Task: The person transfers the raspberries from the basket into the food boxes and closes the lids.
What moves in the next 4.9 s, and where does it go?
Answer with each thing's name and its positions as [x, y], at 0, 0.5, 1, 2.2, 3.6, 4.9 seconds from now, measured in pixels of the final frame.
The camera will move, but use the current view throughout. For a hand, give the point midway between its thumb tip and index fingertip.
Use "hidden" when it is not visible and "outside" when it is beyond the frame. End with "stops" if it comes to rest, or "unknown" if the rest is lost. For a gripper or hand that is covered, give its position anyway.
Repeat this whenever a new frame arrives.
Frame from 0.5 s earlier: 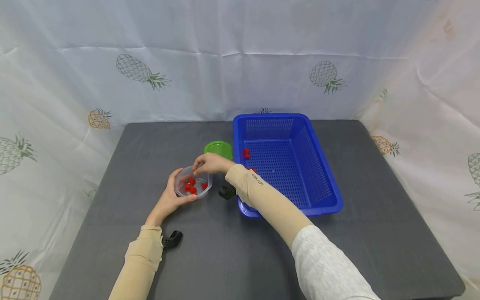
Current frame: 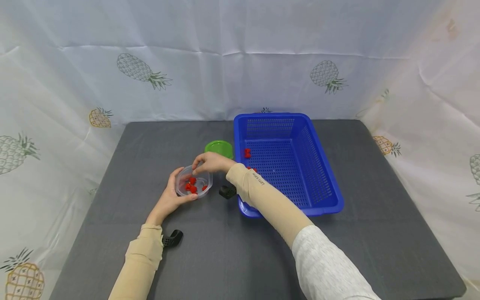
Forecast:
right hand: [191, 172] [184, 171] [184, 161] [218, 142] [252, 150] [255, 171]

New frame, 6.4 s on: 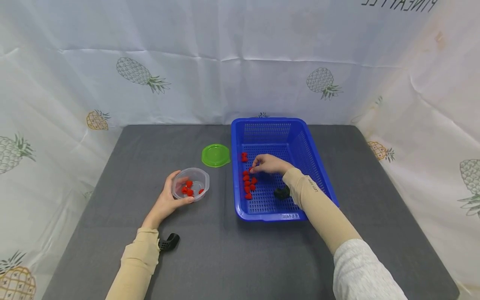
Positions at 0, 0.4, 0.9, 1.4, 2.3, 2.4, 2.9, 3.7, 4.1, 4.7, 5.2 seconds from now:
red raspberry: [251, 170] [251, 164] [251, 158] [250, 153] [251, 144] [250, 142] [242, 139] [224, 141] [214, 145] [200, 151] [195, 154]
right hand: [252, 170] [252, 165] [253, 160] [251, 153] [251, 145] [251, 144] [243, 140] [223, 142] [215, 145] [200, 152] [194, 154]

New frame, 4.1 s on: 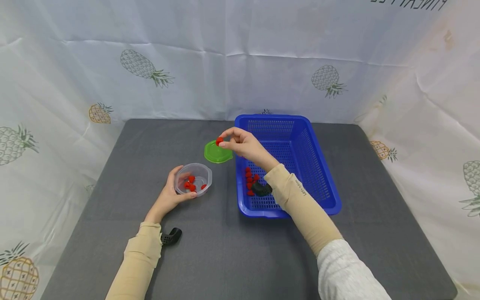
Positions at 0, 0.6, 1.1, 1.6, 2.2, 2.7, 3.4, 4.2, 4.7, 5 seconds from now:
red raspberry: [219, 142] [205, 148] [199, 150] [195, 153] [193, 157] [193, 159] [187, 164] [189, 169] [202, 180] [202, 180]
right hand: [219, 141] [204, 148] [198, 150] [194, 154] [191, 157] [191, 159] [185, 166] [187, 170] stops

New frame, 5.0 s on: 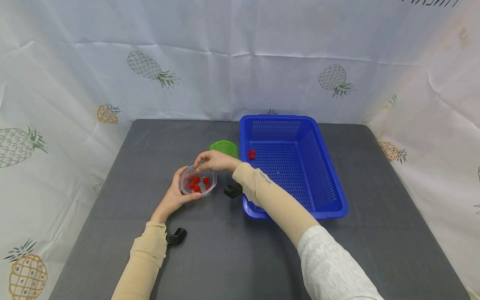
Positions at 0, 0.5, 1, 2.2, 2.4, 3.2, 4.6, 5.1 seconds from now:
right hand: [193, 170] [191, 170] [189, 165] [215, 149] [222, 145] [243, 141] [259, 147] [256, 155]

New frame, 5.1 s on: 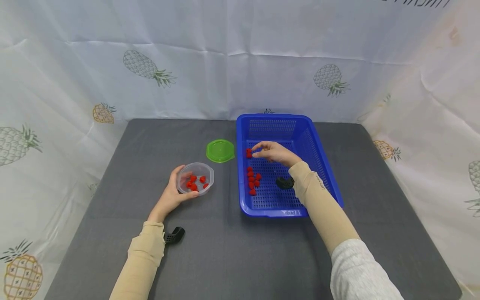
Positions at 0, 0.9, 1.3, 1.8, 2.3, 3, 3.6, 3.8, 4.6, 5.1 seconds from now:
red raspberry: [250, 169] [250, 169] [249, 169] [250, 170] [250, 169] [251, 166] [251, 156] [252, 151] [252, 142] [250, 138]
right hand: [253, 154] [249, 166] [249, 170] [249, 173] [251, 172] [251, 169] [252, 158] [253, 152] [252, 142] [250, 137]

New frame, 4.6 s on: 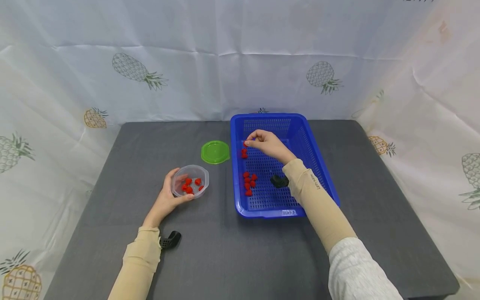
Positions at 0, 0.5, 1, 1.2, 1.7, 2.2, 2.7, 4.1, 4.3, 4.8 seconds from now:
red raspberry: [245, 142] [242, 138] [235, 137] [232, 137] [222, 142] [210, 146] [200, 153] [184, 150] [183, 153] [184, 160]
right hand: [246, 142] [243, 138] [236, 137] [232, 137] [221, 141] [210, 145] [199, 153] [183, 150] [182, 153] [181, 159]

